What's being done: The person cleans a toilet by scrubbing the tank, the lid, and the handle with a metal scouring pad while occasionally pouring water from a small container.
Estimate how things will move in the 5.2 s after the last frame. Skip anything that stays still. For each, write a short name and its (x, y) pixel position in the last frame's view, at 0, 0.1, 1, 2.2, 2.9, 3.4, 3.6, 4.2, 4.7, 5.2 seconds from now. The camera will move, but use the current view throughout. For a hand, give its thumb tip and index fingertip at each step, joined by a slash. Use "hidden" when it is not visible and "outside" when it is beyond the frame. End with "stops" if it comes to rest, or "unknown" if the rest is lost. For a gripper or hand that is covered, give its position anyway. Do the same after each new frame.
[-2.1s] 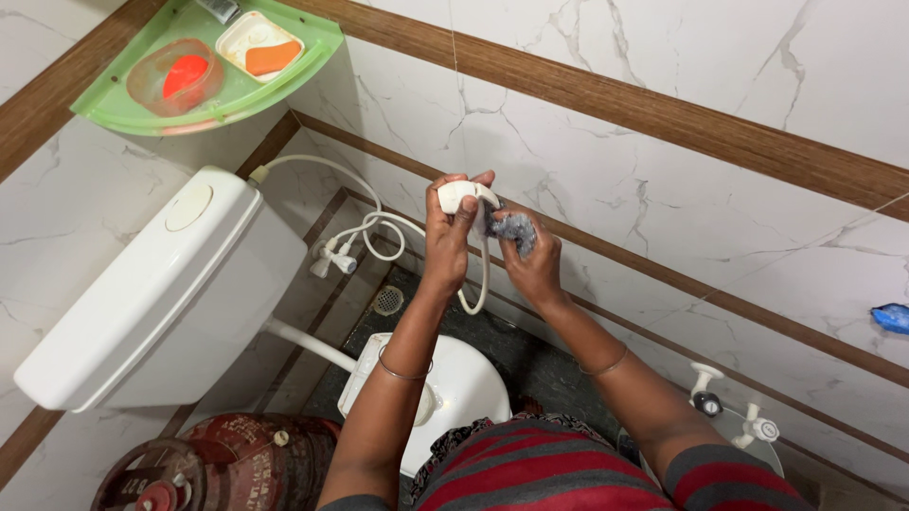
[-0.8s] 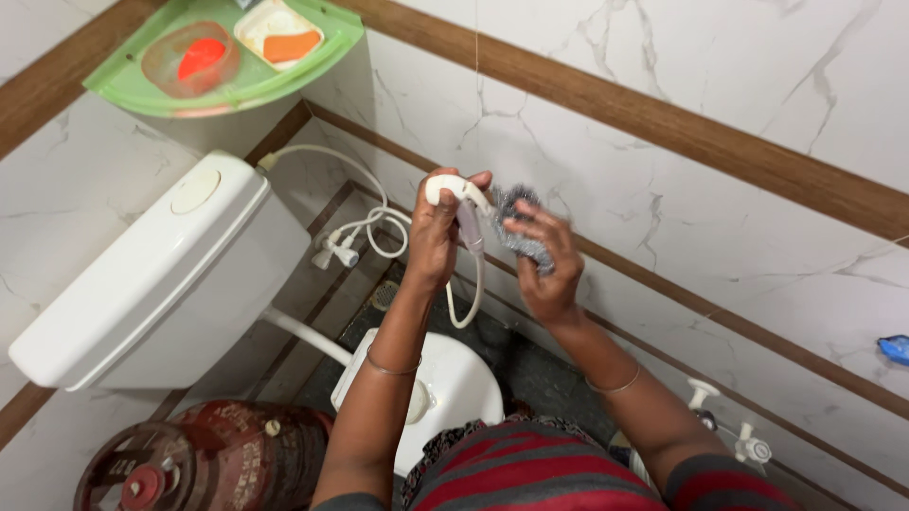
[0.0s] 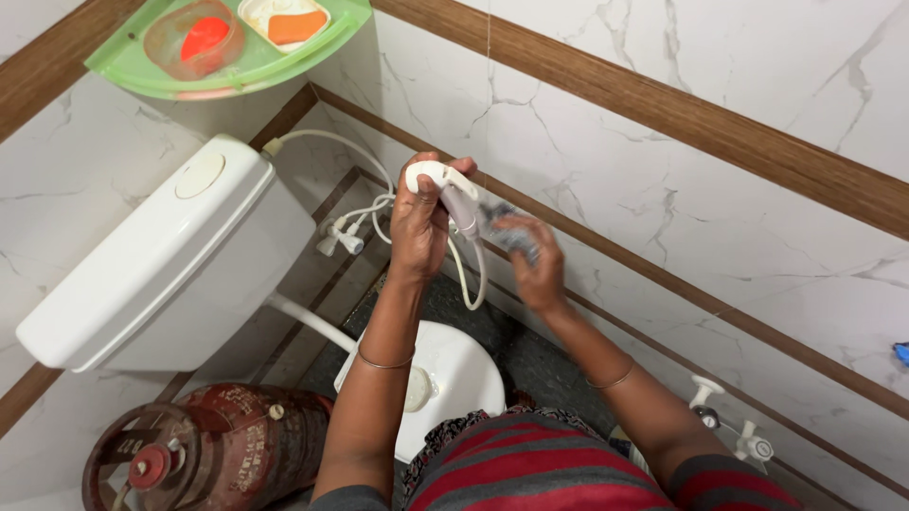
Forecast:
white handheld bidet sprayer: (450, 192) (452, 195) (456, 189) (454, 190) (453, 201) (431, 218) (439, 218) (441, 218) (458, 222) (465, 220)
metal scouring pad: (508, 233) (530, 219) (488, 227) (492, 225) (518, 213) (511, 237) (497, 242) (500, 237) (504, 241) (509, 236)
left hand: (423, 178)/(438, 156) (423, 182)/(440, 160) (443, 186)/(444, 169) (436, 189)/(446, 171) (422, 182)/(453, 169) (386, 179)/(434, 191) (397, 177)/(447, 200) (393, 179)/(440, 195) (416, 190)/(458, 201) (433, 193)/(463, 201)
right hand: (510, 252)/(490, 228) (522, 224)/(515, 200) (480, 227)/(478, 196) (496, 240)/(490, 212) (509, 188)/(495, 193) (491, 221)/(486, 215) (469, 232)/(469, 230) (469, 232)/(475, 220) (474, 232)/(474, 221) (483, 211)/(473, 213)

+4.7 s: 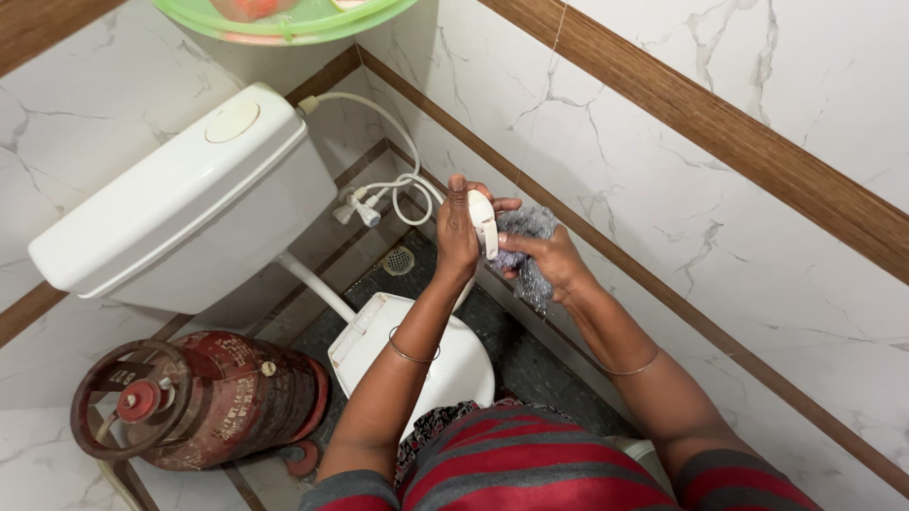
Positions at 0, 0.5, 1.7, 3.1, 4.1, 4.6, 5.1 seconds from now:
white handheld bidet sprayer: (483, 221) (490, 221) (485, 208) (498, 210) (482, 208) (468, 214) (463, 208)
metal scouring pad: (527, 250) (532, 245) (502, 236) (485, 231) (501, 231) (511, 231) (506, 253)
left hand: (447, 182)/(487, 199) (464, 187)/(490, 200) (467, 175)/(488, 194) (532, 227)/(503, 184) (524, 246)/(521, 237) (506, 198)/(507, 196) (506, 198)/(512, 200)
right hand: (497, 236)/(498, 223) (511, 215)/(499, 214) (502, 260)/(489, 223) (486, 241)/(494, 233) (471, 289)/(472, 242) (497, 248)/(505, 203) (503, 197)/(472, 215)

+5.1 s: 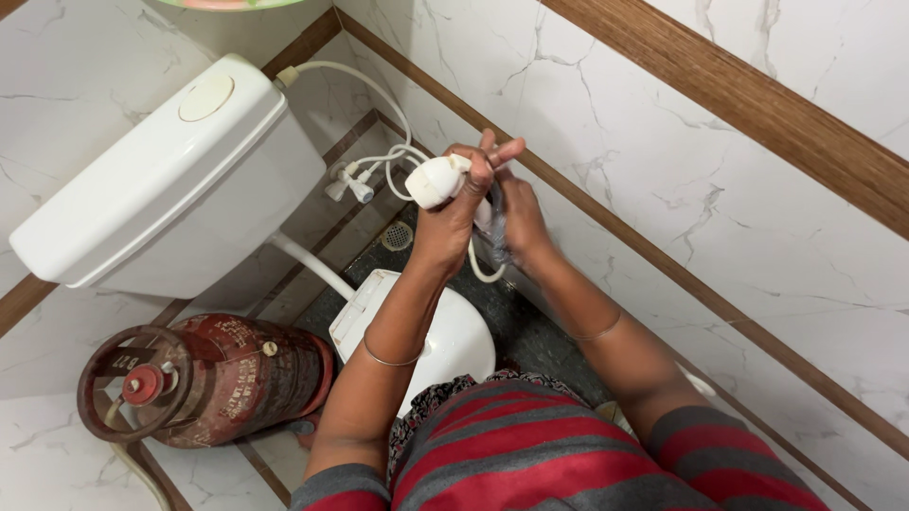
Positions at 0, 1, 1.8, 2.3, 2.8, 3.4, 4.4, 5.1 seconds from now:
white handheld bidet sprayer: (445, 182) (420, 191) (423, 194) (427, 193) (443, 204) (476, 235) (426, 236) (413, 219)
metal scouring pad: (497, 227) (495, 226) (502, 210) (507, 210) (548, 218) (513, 245) (533, 248) (497, 242)
left hand: (488, 169)/(497, 171) (444, 163)/(453, 167) (452, 168)/(460, 168) (459, 167)/(465, 170) (484, 186)/(488, 189) (518, 222)/(516, 225) (465, 220)/(476, 214) (443, 196)/(457, 193)
right hand: (492, 168)/(461, 188) (486, 220)/(486, 196) (492, 226)/(486, 219) (488, 228)/(487, 222) (575, 186)/(549, 177) (524, 236)/(501, 214) (551, 237)/(545, 216) (495, 264)/(478, 256)

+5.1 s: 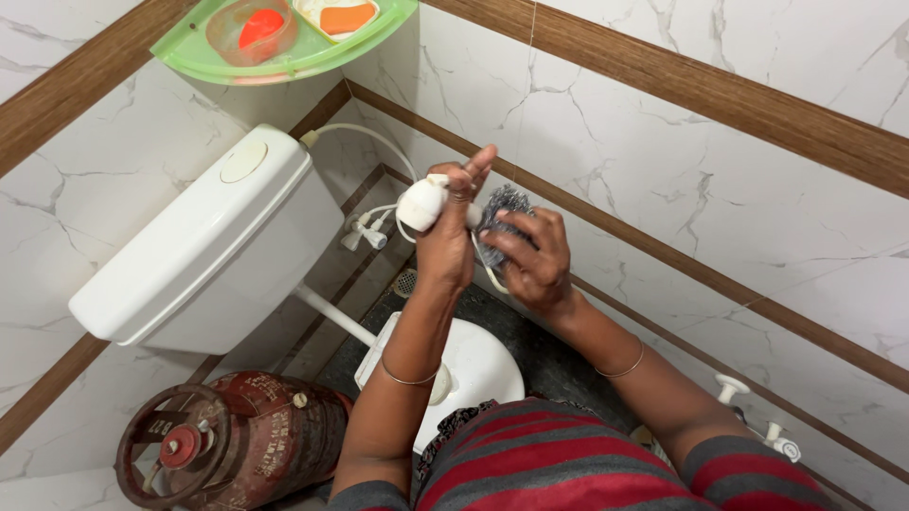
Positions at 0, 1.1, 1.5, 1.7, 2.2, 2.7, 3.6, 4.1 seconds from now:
white handheld bidet sprayer: (430, 202) (447, 209) (457, 207) (455, 203) (460, 196) (444, 196) (452, 204) (449, 204)
metal scouring pad: (504, 223) (516, 217) (509, 223) (518, 255) (503, 237) (508, 243) (513, 248) (513, 249)
left hand: (454, 176)/(465, 177) (475, 180)/(478, 178) (486, 186)/(490, 185) (485, 188)/(496, 189) (500, 182)/(500, 182) (477, 174)/(480, 176) (490, 182)/(489, 181) (491, 184)/(489, 182)
right hand: (505, 244)/(489, 236) (508, 218)/(505, 205) (497, 243)/(505, 209) (507, 229)/(485, 228) (493, 241)/(491, 221) (502, 235)/(484, 209) (512, 232)/(491, 221) (508, 234)/(494, 226)

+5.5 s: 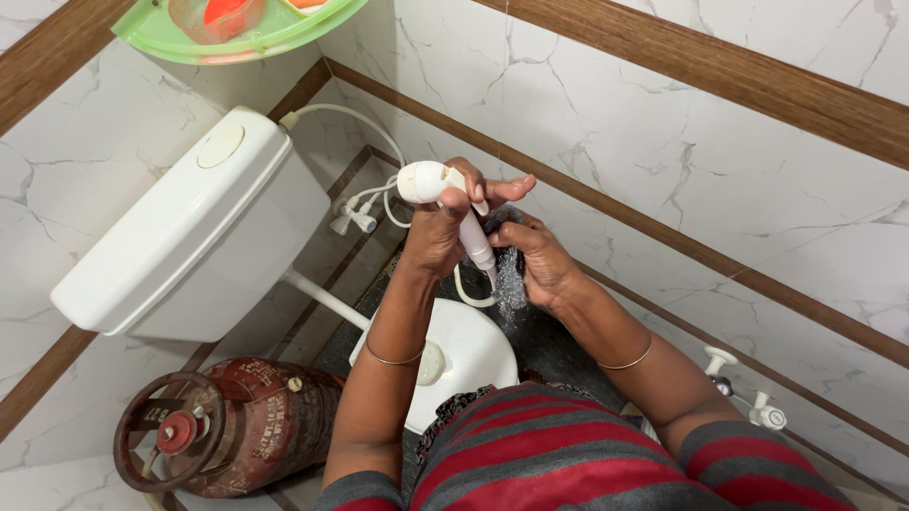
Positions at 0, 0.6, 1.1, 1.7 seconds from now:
metal scouring pad: (508, 261) (505, 262) (506, 264) (521, 218)
left hand: (451, 199)/(473, 200) (454, 200)/(478, 198) (459, 198)/(480, 196) (502, 158)/(501, 162)
right hand: (495, 235)/(485, 224) (494, 240)/(484, 220) (498, 242)/(486, 221) (455, 267)/(504, 220)

